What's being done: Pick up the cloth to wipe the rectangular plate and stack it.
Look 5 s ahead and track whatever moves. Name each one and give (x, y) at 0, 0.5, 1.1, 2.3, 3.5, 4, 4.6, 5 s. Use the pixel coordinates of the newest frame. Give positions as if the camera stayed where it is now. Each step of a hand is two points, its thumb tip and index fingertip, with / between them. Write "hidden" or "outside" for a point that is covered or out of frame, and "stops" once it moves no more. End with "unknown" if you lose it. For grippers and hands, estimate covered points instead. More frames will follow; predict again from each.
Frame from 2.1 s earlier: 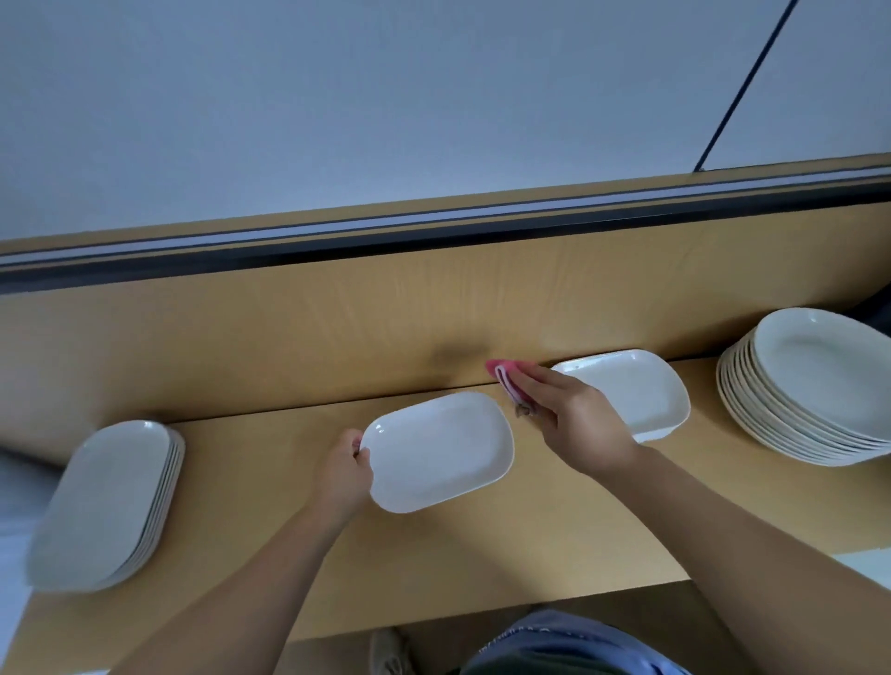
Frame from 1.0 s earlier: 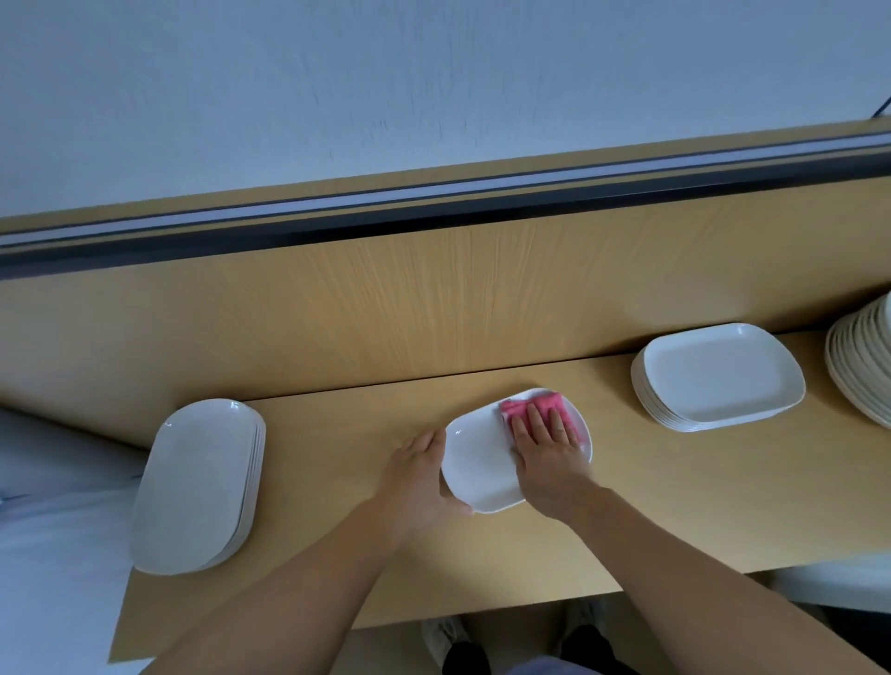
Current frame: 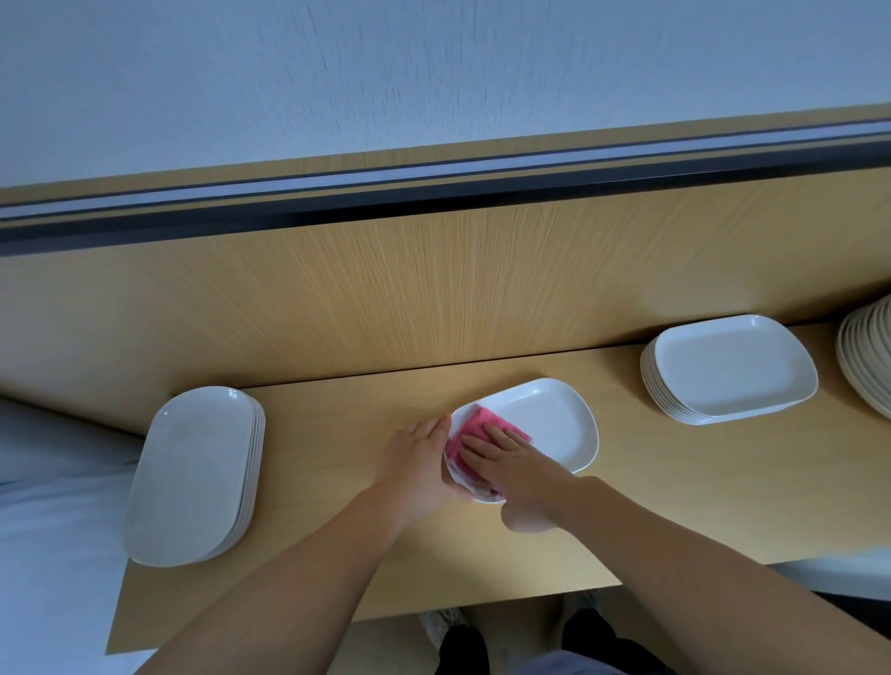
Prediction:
pink cloth: (480, 438) (502, 468) (535, 457) (565, 420) (595, 441) (604, 392) (579, 388) (497, 406)
white rectangular plate: (522, 440) (523, 442) (523, 441) (519, 440) (524, 440) (539, 400) (521, 462) (518, 463)
left hand: (482, 489)/(447, 407) (476, 490)/(457, 416) (471, 486)/(462, 417) (479, 484)/(469, 462) (491, 482)/(497, 449) (501, 428)/(490, 439) (476, 423)/(472, 432) (474, 457)/(456, 429)
right hand: (506, 499)/(456, 443) (507, 526)/(479, 470) (571, 465)/(521, 461) (562, 451)/(546, 419) (610, 445)/(580, 446) (624, 404)/(600, 392) (599, 403)/(574, 382) (530, 420)/(488, 409)

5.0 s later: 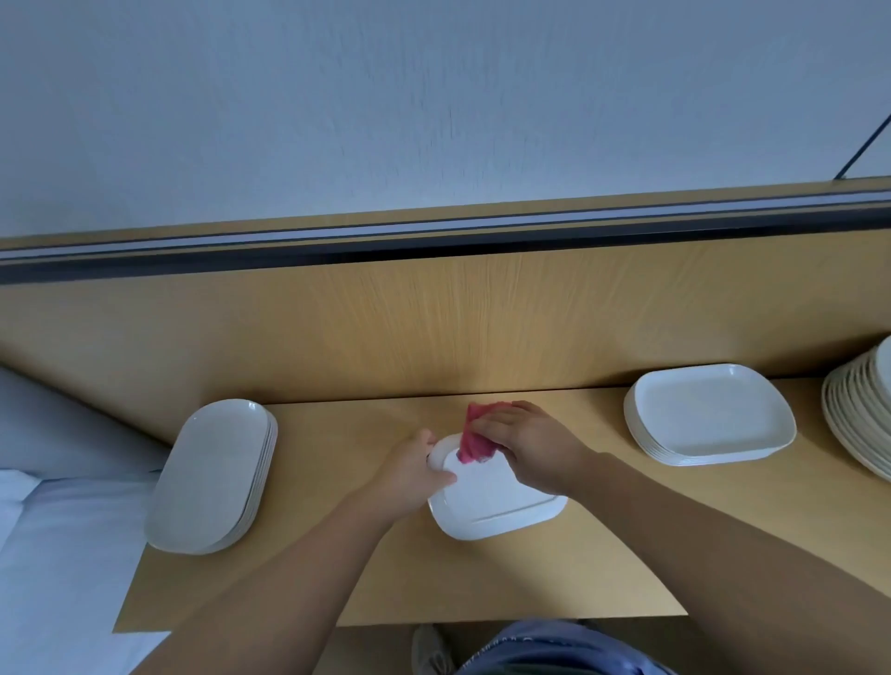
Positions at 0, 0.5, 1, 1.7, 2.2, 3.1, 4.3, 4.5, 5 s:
pink cloth: (479, 430) (472, 438) (510, 436) (552, 454) (544, 443) (552, 470) (519, 472) (496, 485) (497, 461)
white rectangular plate: (496, 486) (501, 478) (501, 489) (500, 493) (498, 486) (502, 492) (506, 471) stops
left hand: (455, 477)/(442, 450) (463, 474)/(450, 449) (457, 484)/(442, 460) (457, 492)/(458, 456) (455, 532)/(456, 459) (479, 544)/(459, 474) (483, 531)/(466, 461) (485, 531)/(469, 464) (487, 527)/(467, 455)
right hand: (508, 445)/(470, 432) (470, 459)/(456, 418) (515, 443)/(500, 421) (558, 480)/(539, 441) (550, 452)/(530, 423) (545, 488)/(529, 462) (530, 496)/(498, 481) (510, 513)/(474, 497) (512, 475)/(478, 461)

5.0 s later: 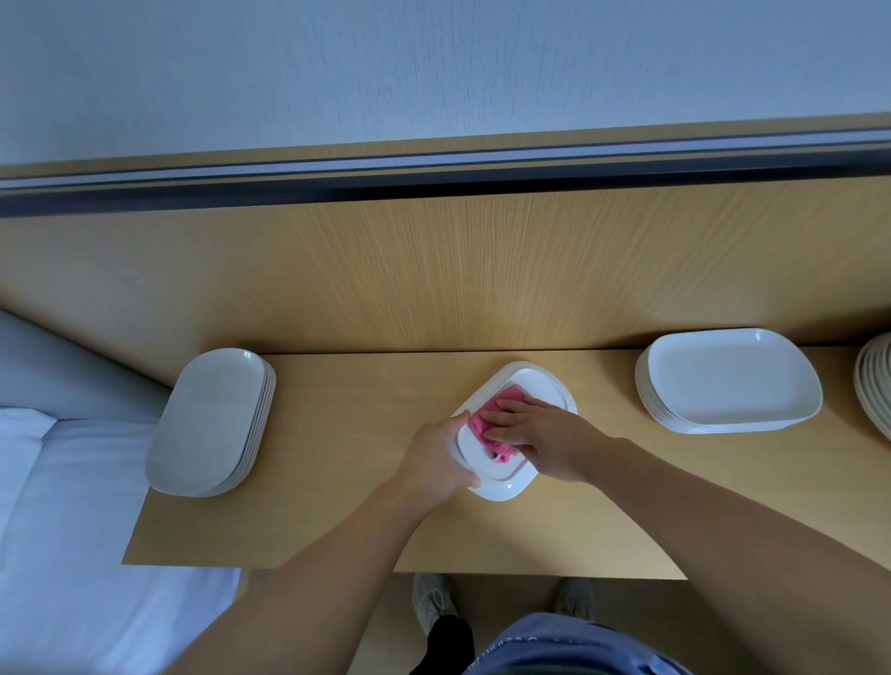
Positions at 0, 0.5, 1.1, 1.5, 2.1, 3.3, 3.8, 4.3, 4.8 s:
pink cloth: (497, 420) (531, 384) (557, 373) (488, 374) (341, 379) (466, 351) (764, 382) (831, 387) (859, 390)
white rectangular plate: (512, 430) (511, 423) (514, 407) (402, 404) (225, 427) (209, 414) stops
left hand: (482, 485)/(466, 413) (483, 477)/(466, 406) (487, 444)/(483, 423) (371, 462)/(380, 450) (194, 501)/(213, 475) (382, 374)/(386, 367) (623, 366)/(618, 347) (663, 372)/(650, 376) (646, 366)/(639, 356)
right hand: (511, 435)/(477, 420) (530, 391)/(517, 369) (583, 382)/(560, 383) (507, 382)/(477, 373) (366, 386)/(332, 376) (492, 366)/(467, 361) (782, 400)/(752, 379) (856, 401)/(822, 394) (882, 401)/(846, 389)

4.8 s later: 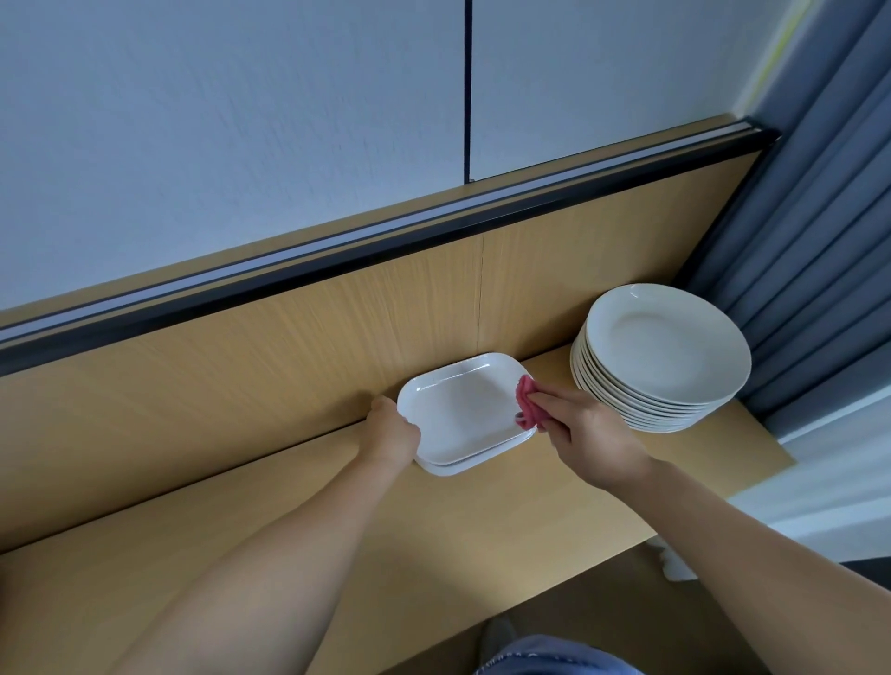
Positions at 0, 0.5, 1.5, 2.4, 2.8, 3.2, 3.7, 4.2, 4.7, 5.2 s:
pink cloth: (528, 402) (419, 427) (310, 506) (258, 532) (235, 561) (254, 587) (292, 530) (287, 506) (333, 502) (312, 570)
white rectangular plate: (466, 408) (368, 460) (280, 553) (285, 542) (286, 541) (285, 540) (282, 543) (284, 541) stops
left hand: (400, 425)/(395, 417) (284, 474)/(288, 464) (238, 631)/(211, 534) (240, 622)/(210, 531) (240, 622)/(213, 528) (238, 621)/(223, 533) (232, 623)/(228, 540) (242, 610)/(248, 567) (242, 612)/(245, 573) (242, 612)/(248, 565)
right hand: (543, 407)/(520, 404) (442, 437)/(417, 423) (350, 558)/(324, 538) (267, 573)/(242, 523) (265, 597)/(210, 564) (284, 607)/(235, 602) (325, 544)/(289, 559) (311, 528)/(273, 510) (346, 526)/(320, 508) (319, 576)/(305, 589)

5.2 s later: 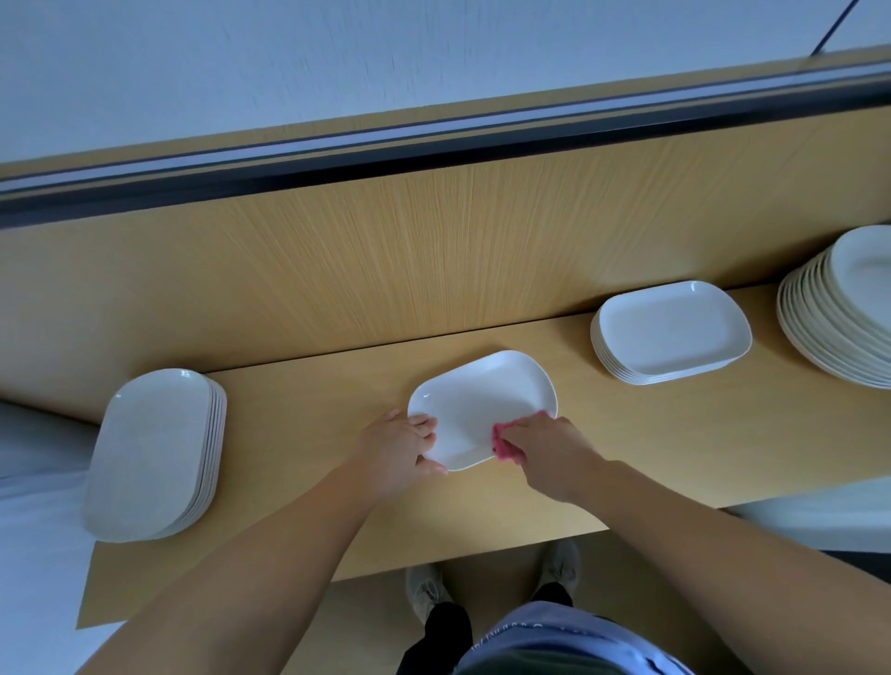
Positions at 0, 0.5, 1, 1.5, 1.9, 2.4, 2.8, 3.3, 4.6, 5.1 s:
pink cloth: (510, 438) (531, 410) (550, 349) (546, 320) (516, 333) (436, 356) (445, 361) (507, 348) (542, 380) (527, 429)
white rectangular plate: (482, 409) (481, 405) (488, 373) (487, 393) (480, 399) (473, 399) (476, 398) (478, 399) (482, 411) (487, 411)
left hand: (447, 459)/(438, 425) (439, 476)/(441, 464) (456, 398)/(434, 408) (434, 372)/(436, 390) (437, 392)/(440, 388) (427, 399)/(420, 392) (424, 401)/(413, 390) (428, 396)/(415, 363) (462, 461)/(443, 399) (472, 468)/(441, 405)
right hand: (517, 445)/(502, 453) (555, 418)/(545, 432) (569, 363)/(544, 363) (564, 338)/(535, 335) (536, 353)/(506, 341) (467, 378)/(426, 368) (471, 374)/(425, 351) (520, 359)/(490, 331) (546, 396)/(522, 366) (529, 502)/(513, 442)

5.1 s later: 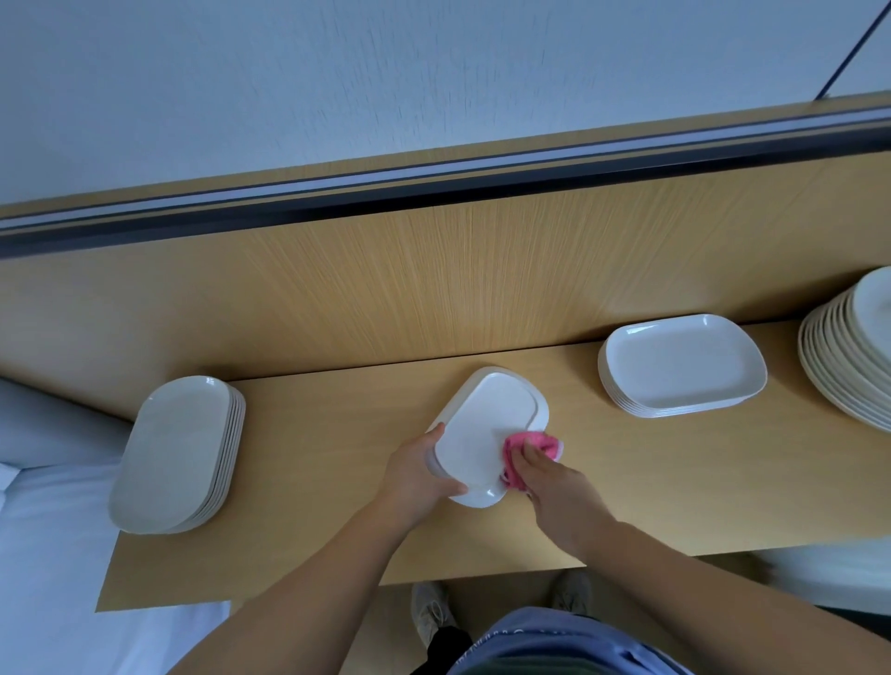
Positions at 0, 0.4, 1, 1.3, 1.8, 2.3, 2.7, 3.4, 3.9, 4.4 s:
pink cloth: (528, 455) (502, 472) (499, 448) (541, 394) (478, 440) (468, 428) (509, 376) (529, 349) (446, 376) (339, 408)
white rectangular plate: (487, 434) (488, 429) (493, 424) (493, 423) (494, 416) (496, 415) (493, 416) (510, 410) (375, 421) (196, 465)
left hand: (468, 490)/(443, 425) (464, 479)/(446, 420) (465, 480)/(446, 414) (467, 474)/(446, 409) (467, 468)/(450, 404) (468, 467)/(450, 403) (470, 466)/(448, 404) (478, 435)/(466, 406) (347, 481)/(354, 459) (170, 538)/(189, 506)
right hand: (526, 529)/(513, 466) (541, 525)/(491, 484) (548, 479)/(497, 444) (568, 412)/(529, 388) (513, 477)/(470, 447) (503, 461)/(460, 432) (527, 387)/(495, 359) (556, 361)/(532, 350) (472, 384)/(440, 368) (367, 413)/(329, 398)

